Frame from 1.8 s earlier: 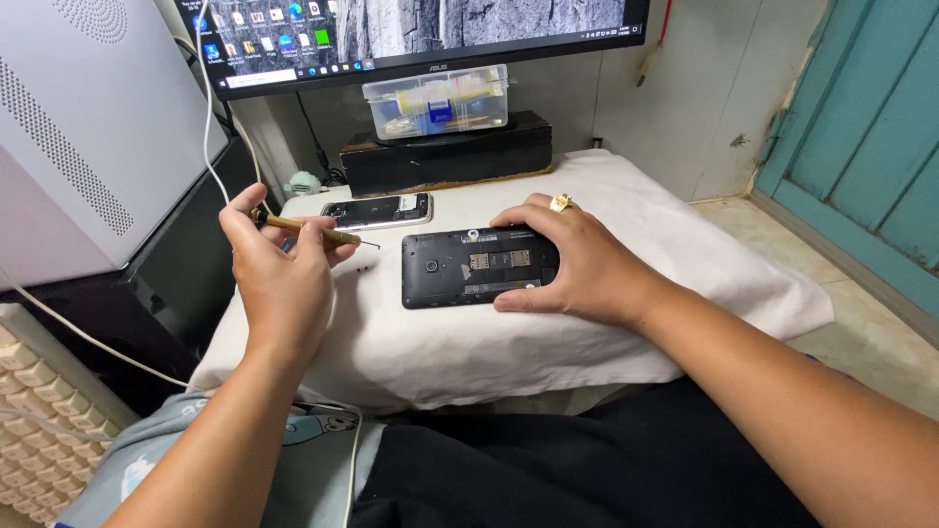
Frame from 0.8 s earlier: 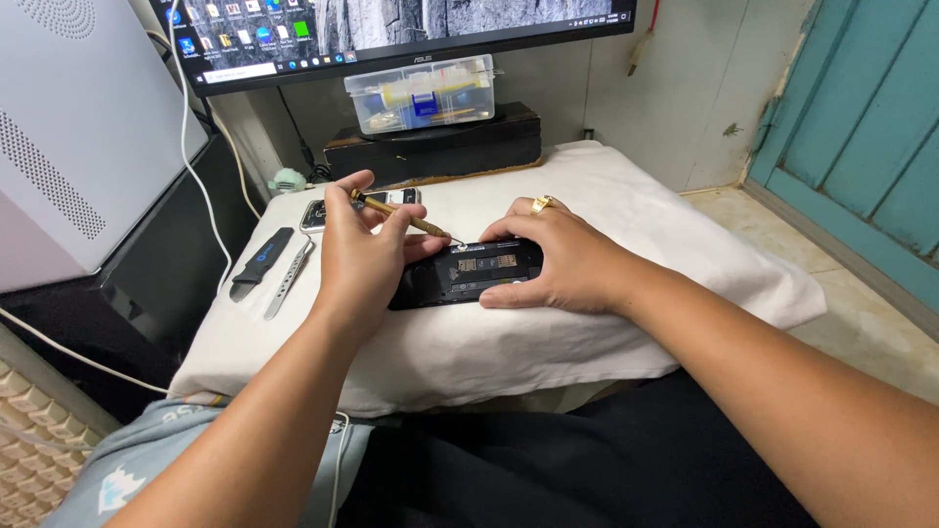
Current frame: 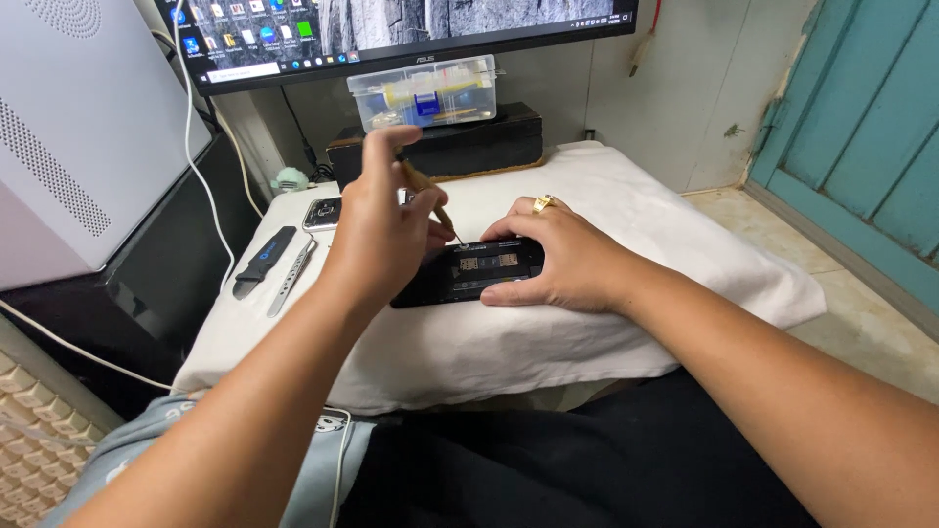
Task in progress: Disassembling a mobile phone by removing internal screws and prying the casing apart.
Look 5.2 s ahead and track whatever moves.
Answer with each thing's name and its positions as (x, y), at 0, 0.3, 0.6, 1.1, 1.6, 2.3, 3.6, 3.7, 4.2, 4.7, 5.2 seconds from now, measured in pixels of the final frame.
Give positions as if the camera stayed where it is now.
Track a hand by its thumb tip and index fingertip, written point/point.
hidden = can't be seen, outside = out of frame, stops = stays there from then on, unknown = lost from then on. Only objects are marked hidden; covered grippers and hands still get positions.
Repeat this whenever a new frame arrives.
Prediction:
black smartphone: (467, 273) (467, 273) (467, 273) (466, 275) (463, 275) (463, 274) (485, 248) (491, 257) (496, 259) (481, 270) (480, 270)
gold precision screwdriver: (430, 198) (450, 192) (452, 199) (458, 207) (454, 218) (458, 220) (295, 251) (297, 255) (299, 255) (306, 244) (362, 249)
left hand: (429, 194)/(414, 138) (456, 180)/(458, 149) (457, 172)/(467, 165) (462, 190)/(483, 180) (455, 183)/(470, 179) (452, 175)/(465, 171) (247, 229)/(227, 212) (240, 234)/(220, 215) (233, 233)/(217, 219) (256, 223)/(246, 199) (329, 231)/(326, 199)
right hand: (482, 307)/(487, 244) (482, 307)/(489, 243) (482, 306)/(491, 243) (475, 308)/(478, 251) (461, 304)/(469, 253) (460, 303)/(470, 252) (452, 249)/(517, 219) (456, 225)/(521, 214) (546, 255)/(469, 240) (479, 308)/(463, 248) (469, 312)/(468, 253)

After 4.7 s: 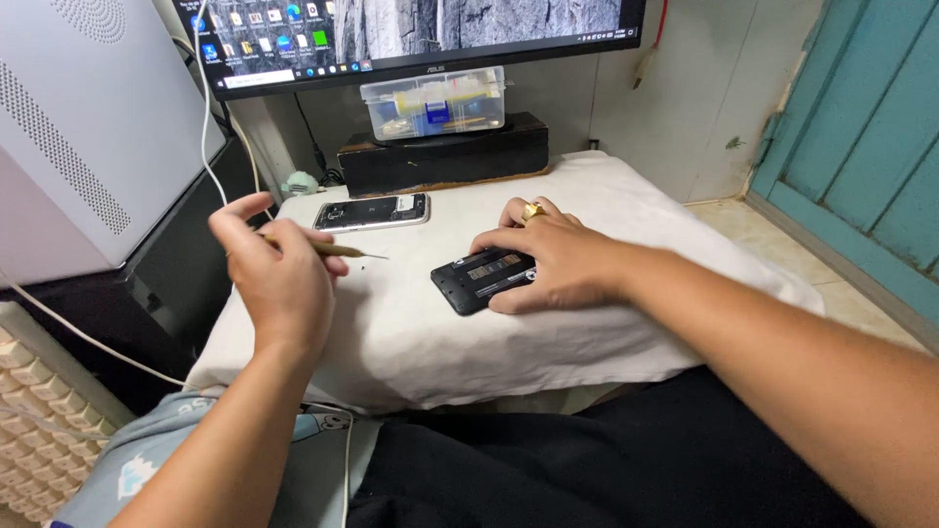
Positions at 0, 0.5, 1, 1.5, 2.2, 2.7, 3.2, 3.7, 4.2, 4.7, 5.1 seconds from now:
gold precision screwdriver: (323, 246) (377, 253) (377, 254) (402, 252) (387, 251) (399, 250) (422, 239) (437, 243) (440, 246) (436, 250) (299, 256)
left hand: (275, 225)/(267, 202) (346, 234)/(344, 203) (352, 232)/(352, 202) (381, 211)/(387, 185) (362, 220)/(361, 197) (374, 216)/(374, 188) (419, 203)/(438, 198) (440, 204)/(466, 198) (453, 214)/(478, 195) (435, 210)/(461, 190) (267, 239)/(274, 213)
right hand: (489, 312)/(473, 253) (480, 315)/(478, 258) (476, 315)/(479, 257) (478, 312)/(461, 258) (481, 305)/(447, 279) (481, 306)/(449, 279) (476, 296)/(473, 260) (476, 282)/(479, 258) (483, 249)/(490, 248) (483, 254)/(491, 252) (490, 249)/(491, 241)

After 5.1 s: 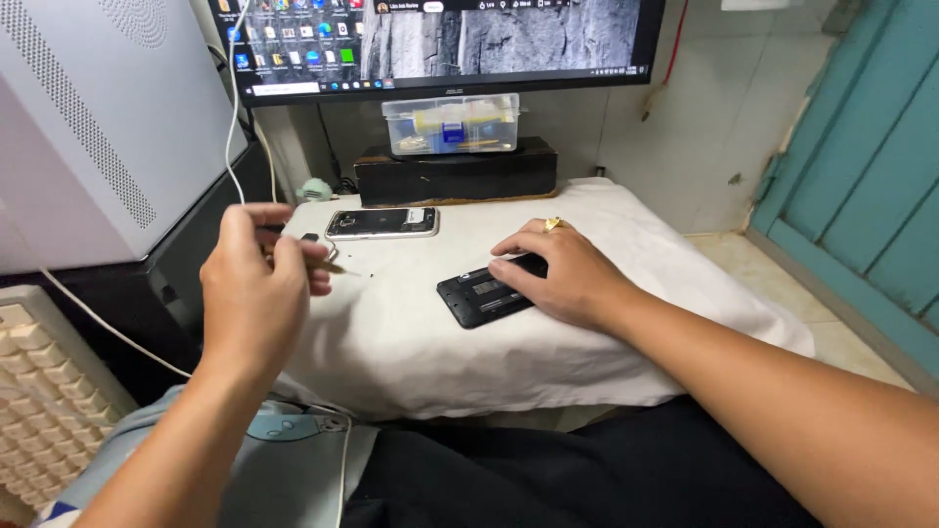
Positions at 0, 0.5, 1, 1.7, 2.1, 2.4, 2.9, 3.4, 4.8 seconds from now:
black smartphone: (496, 289) (494, 290) (490, 290) (528, 297) (494, 302) (493, 304) (510, 304) (520, 305) (541, 297)
gold precision screwdriver: (311, 263) (316, 263) (424, 250) (445, 258) (444, 259) (443, 259) (428, 253) (420, 255) (452, 270)
left hand: (282, 245)/(290, 220) (290, 251)/(296, 223) (403, 243)/(405, 216) (425, 252)/(433, 224) (424, 254)/(435, 227) (423, 253)/(435, 227) (407, 241)/(407, 213) (409, 218)/(408, 199) (450, 218)/(473, 218)
right hand: (493, 267)/(495, 259) (501, 258)/(498, 253) (499, 278)/(492, 253) (499, 279)/(499, 274) (502, 279)/(503, 277) (501, 280)/(503, 277) (487, 301)/(492, 262) (486, 321)/(488, 269) (486, 322)/(492, 269)

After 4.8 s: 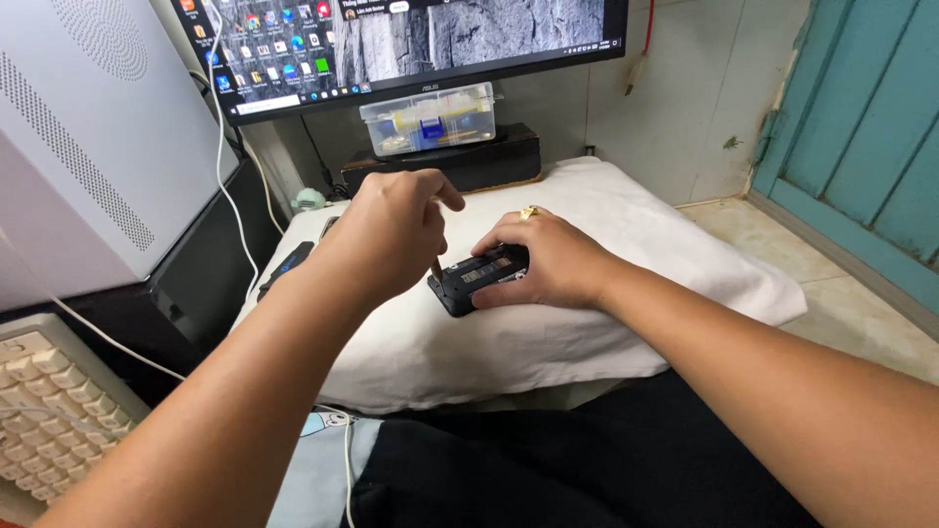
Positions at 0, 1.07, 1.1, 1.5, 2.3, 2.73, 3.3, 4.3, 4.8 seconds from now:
black smartphone: (483, 276) (481, 276) (482, 277) (479, 271) (458, 216) (494, 206) stops
silver-edged smartphone: (330, 226) (330, 226) (330, 226) (330, 226) (330, 226) (324, 231) (347, 223) (413, 276) (438, 286)
gold precision screwdriver: (434, 263) (436, 264) (433, 259) (363, 242) hidden hidden hidden (361, 281) (343, 266)
left hand: (427, 212)/(451, 210) (428, 227)/(447, 195) (427, 228)/(444, 190) (380, 253)/(379, 238) (388, 276)/(418, 276) (371, 261)/(404, 268) (372, 261)/(406, 262) (354, 257)/(380, 248) (331, 243)/(328, 217)
right hand: (473, 311)/(478, 259) (472, 314)/(478, 259) (472, 316)/(477, 258) (472, 305)/(481, 253) (468, 221)/(455, 202) (374, 233)/(355, 237) (390, 240)/(392, 215) (479, 295)/(447, 245) (477, 310)/(479, 260)

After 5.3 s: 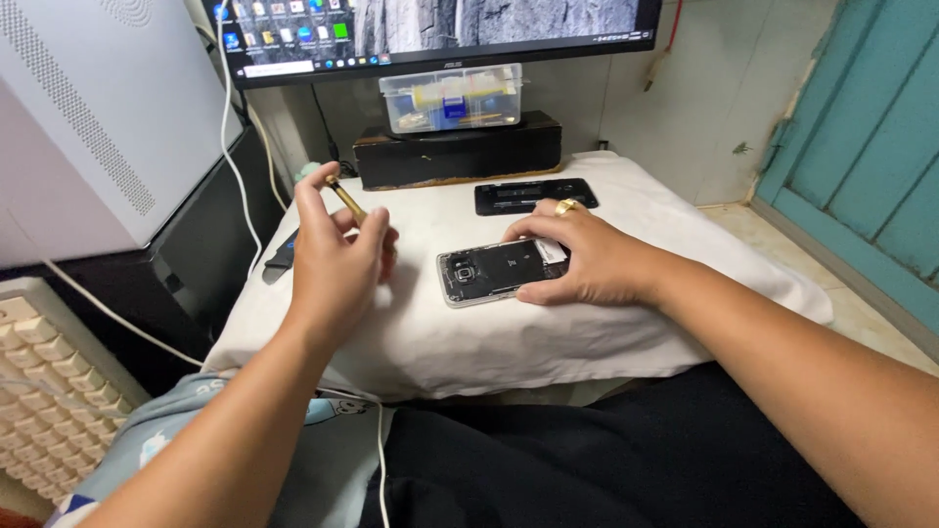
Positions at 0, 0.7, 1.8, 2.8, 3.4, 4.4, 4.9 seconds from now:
gold precision screwdriver: (357, 210) (401, 213) (431, 197) (427, 199) (426, 202) stops
left hand: (376, 216)/(339, 170) (416, 208)/(375, 160) (439, 222)/(429, 138) (430, 215)/(419, 136) (432, 214)/(419, 135) (419, 206)/(398, 142) (426, 217)/(400, 140)
right hand: (516, 306)/(508, 247) (514, 305)/(508, 254) (505, 296)/(507, 255) (508, 262)/(509, 245) (510, 267)/(509, 249) (515, 265)/(510, 248) (457, 259)/(457, 255)

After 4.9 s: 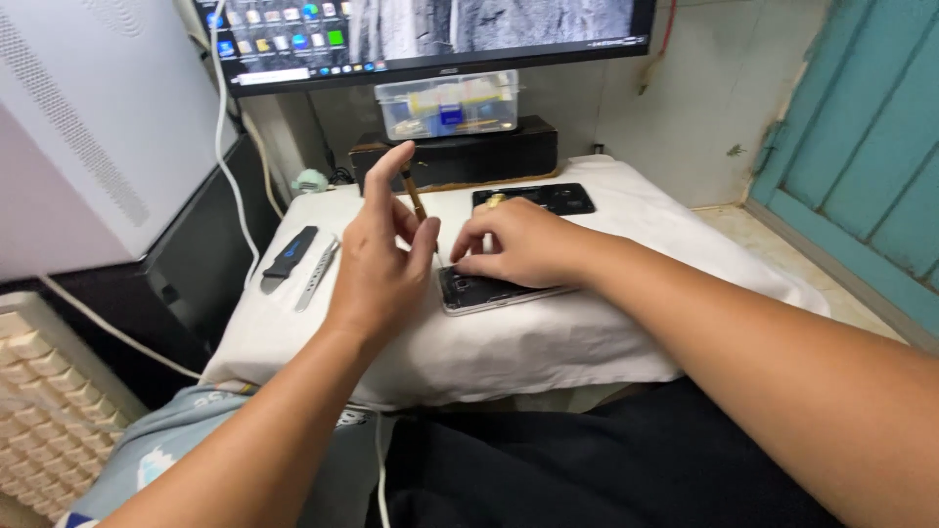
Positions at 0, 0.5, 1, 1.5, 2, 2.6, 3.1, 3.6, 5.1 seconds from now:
gold precision screwdriver: (420, 210) (417, 208) (425, 209) (427, 210) (426, 210) (422, 204) (423, 203) (424, 203) (352, 204)
left hand: (426, 223)/(399, 146) (418, 225)/(401, 149) (427, 231)/(414, 149) (430, 228)/(419, 149) (432, 224)/(415, 148) (424, 221)/(412, 148) (425, 223)/(417, 145) (425, 220)/(418, 146) (358, 205)/(299, 158)
right hand: (456, 265)/(456, 260) (446, 266)/(448, 265) (443, 267)/(446, 265) (439, 273)/(447, 267) (431, 276)/(441, 273) (428, 270)/(444, 272) (432, 271)/(446, 274) (431, 269)/(445, 274) (431, 244)/(443, 253)

